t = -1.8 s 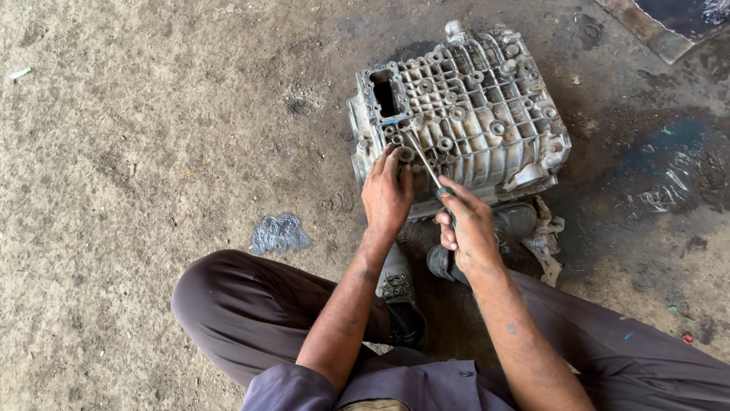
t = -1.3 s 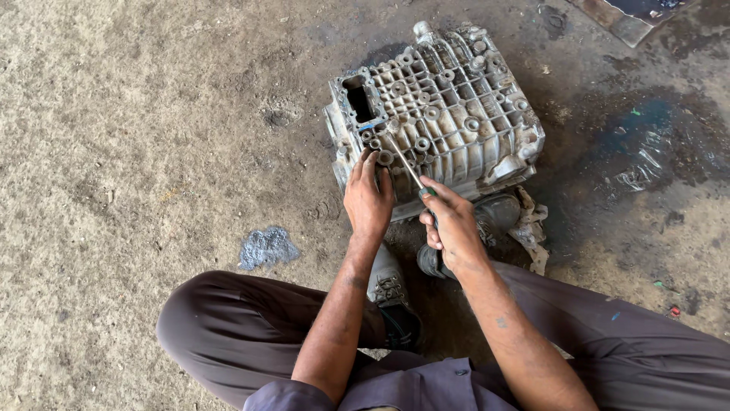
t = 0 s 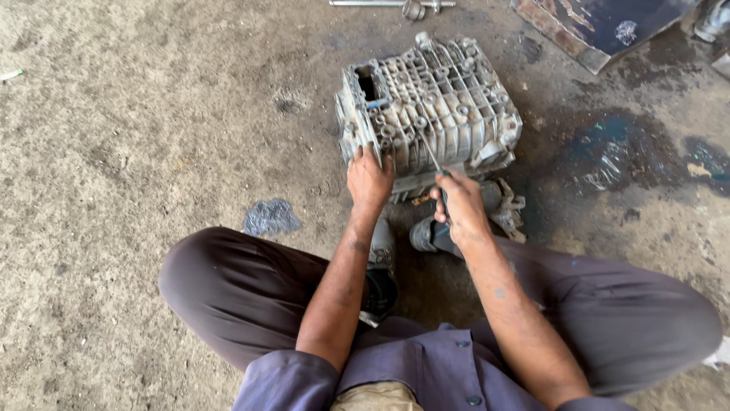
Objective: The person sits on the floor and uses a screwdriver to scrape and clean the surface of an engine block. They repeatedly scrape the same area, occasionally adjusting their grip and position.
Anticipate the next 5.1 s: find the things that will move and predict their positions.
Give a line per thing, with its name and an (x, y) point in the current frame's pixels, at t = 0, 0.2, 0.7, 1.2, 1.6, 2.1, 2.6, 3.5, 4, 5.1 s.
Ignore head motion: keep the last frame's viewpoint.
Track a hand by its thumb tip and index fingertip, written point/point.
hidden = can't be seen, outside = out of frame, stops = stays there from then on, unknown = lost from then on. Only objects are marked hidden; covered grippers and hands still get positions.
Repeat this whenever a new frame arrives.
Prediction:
ribbed metal engine block: (429, 114) (428, 123) (430, 132) (428, 129) (423, 120) (420, 124) (426, 117) (459, 132) (451, 132) (392, 120)
green-handled screwdriver: (438, 171) (460, 155) (492, 115) (429, 111) (429, 141) (434, 146) (457, 127) (525, 141) (528, 151) (524, 52)
left hand: (386, 159)/(367, 146) (387, 167)/(368, 156) (358, 160)/(343, 163) (336, 154)/(339, 164) (334, 145)/(341, 160) (330, 150)/(337, 158) (353, 174)/(345, 180) (347, 158)/(355, 162) (366, 121)/(378, 137) (415, 179)/(411, 180)
right hand: (440, 178)/(435, 168) (458, 167)/(462, 147) (483, 132)/(490, 110) (433, 127)/(436, 108) (423, 165)/(430, 160) (418, 165)/(450, 147) (447, 148)/(467, 134) (508, 154)/(509, 153) (503, 161)/(508, 156) (511, 62)/(514, 62)

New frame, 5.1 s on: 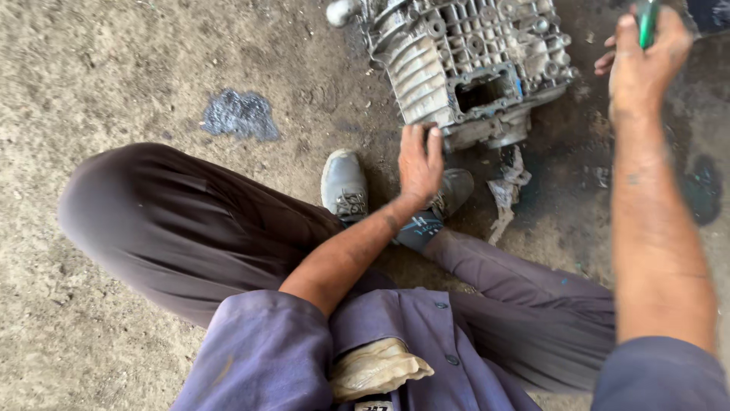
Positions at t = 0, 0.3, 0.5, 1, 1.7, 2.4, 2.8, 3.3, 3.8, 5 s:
ribbed metal engine block: (462, 51) (462, 71) stops
green-handled screwdriver: (648, 17) (582, 72) (516, 158) (495, 212) (493, 190) (479, 184) (484, 195) (478, 196) (480, 180) (476, 184)
left hand: (436, 133)/(428, 129) (437, 112)/(423, 89) (510, 167)/(533, 130) (531, 202)/(507, 194) (532, 173)/(499, 172) (521, 155)/(489, 160) (516, 177)/(488, 173) (510, 175)/(488, 174) (513, 162)/(487, 164) (509, 154)/(490, 155)
right hand: (623, 23)/(625, 24) (596, 105)/(598, 75) (533, 177)/(531, 152) (504, 235)/(501, 209) (500, 212)/(493, 190) (477, 206)/(481, 174) (483, 223)/(492, 195) (489, 217)/(494, 194) (487, 198)/(492, 187) (486, 199)/(490, 183)

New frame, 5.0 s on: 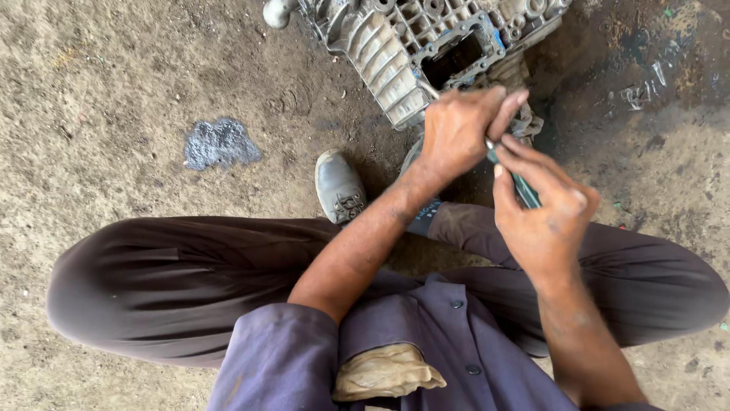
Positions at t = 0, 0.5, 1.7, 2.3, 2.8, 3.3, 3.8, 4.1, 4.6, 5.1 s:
green-handled screwdriver: (488, 145) (486, 138) (481, 127) (452, 104) (458, 100) (472, 130) (473, 132) (471, 151) (485, 175) (466, 164)
left hand: (520, 97)/(498, 103) (519, 95)/(494, 102) (522, 87)/(502, 84) (467, 81)/(460, 55) (465, 82)/(464, 47) (497, 65)/(471, 87) (494, 68)/(463, 91) (491, 85)/(460, 106) (512, 115)/(478, 136) (486, 107)/(458, 128)
right hand: (503, 161)/(504, 142) (499, 161)/(500, 142) (487, 149)/(489, 125) (457, 116)/(453, 104) (433, 86)/(429, 81) (476, 115)/(463, 107) (478, 121)/(463, 118) (474, 145)/(464, 144) (488, 167)/(478, 167) (470, 161)/(459, 159)

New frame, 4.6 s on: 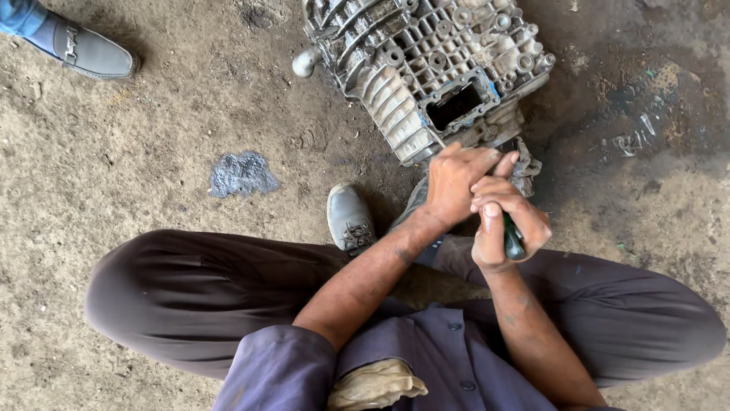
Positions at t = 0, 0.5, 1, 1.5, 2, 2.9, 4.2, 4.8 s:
green-handled screwdriver: (488, 205) (473, 196) (476, 187) (474, 179) (469, 168) (472, 173) (493, 200) (493, 186)
left hand: (513, 154)/(484, 171) (491, 147)/(467, 165) (490, 140)/(458, 160) (493, 150)/(469, 153) (476, 155)/(472, 135) (489, 131)/(464, 135) (524, 148)/(497, 159) (497, 151)/(482, 159)
right hand: (488, 197)/(479, 197) (474, 192)/(464, 190) (471, 181)/(467, 180) (475, 171)/(482, 165) (468, 169)/(477, 158) (460, 157)/(458, 155) (490, 194)/(487, 187) (477, 182)/(470, 187)

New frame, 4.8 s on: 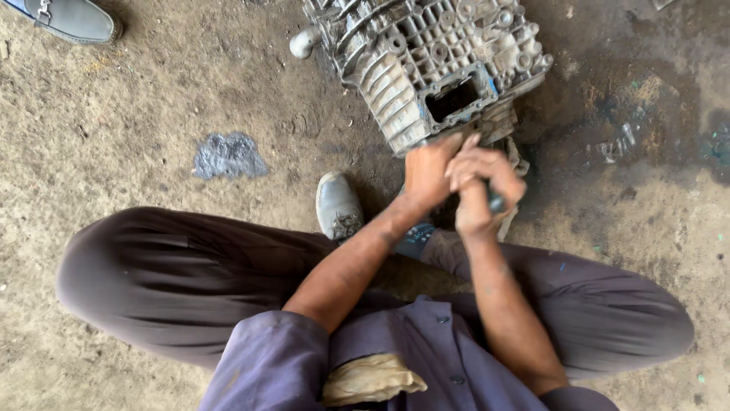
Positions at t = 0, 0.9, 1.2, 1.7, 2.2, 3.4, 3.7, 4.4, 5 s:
green-handled screwdriver: (481, 185) (484, 197) (480, 192) (486, 188) (476, 187) (479, 187) (476, 187) (472, 191) (462, 193)
left hand: (484, 152)/(468, 159) (494, 138)/(471, 150) (489, 131)/(467, 144) (488, 130)/(466, 143) (484, 125)/(466, 138) (490, 122)/(471, 135) (487, 122)/(468, 136) (483, 123)/(468, 136) (478, 131)/(461, 145)
right hand: (471, 179)/(463, 184) (470, 197)/(465, 185) (468, 193)/(465, 181) (471, 193)/(470, 180) (462, 191)/(459, 178) (465, 187)/(465, 177) (457, 186)/(458, 176) (457, 189)/(456, 182) (468, 200)/(462, 190)

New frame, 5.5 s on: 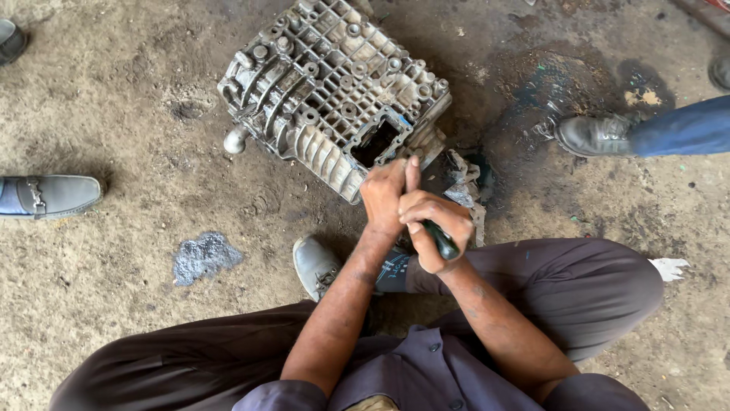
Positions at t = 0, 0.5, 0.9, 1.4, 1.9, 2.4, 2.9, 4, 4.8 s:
left hand: (413, 159)/(404, 172) (409, 161)/(399, 180) (412, 161)/(400, 184) (412, 161)/(402, 179) (412, 161)/(401, 180) (415, 163)/(405, 184) (416, 168)/(406, 185) (426, 165)/(415, 174) (449, 179)/(427, 190)
right hand: (412, 220)/(405, 216) (411, 225)/(404, 221) (412, 224)/(405, 219) (411, 224)/(405, 219) (409, 224)/(404, 218) (408, 224)/(401, 222) (409, 226)/(404, 222) (436, 227)/(442, 209) (458, 217)/(449, 207)

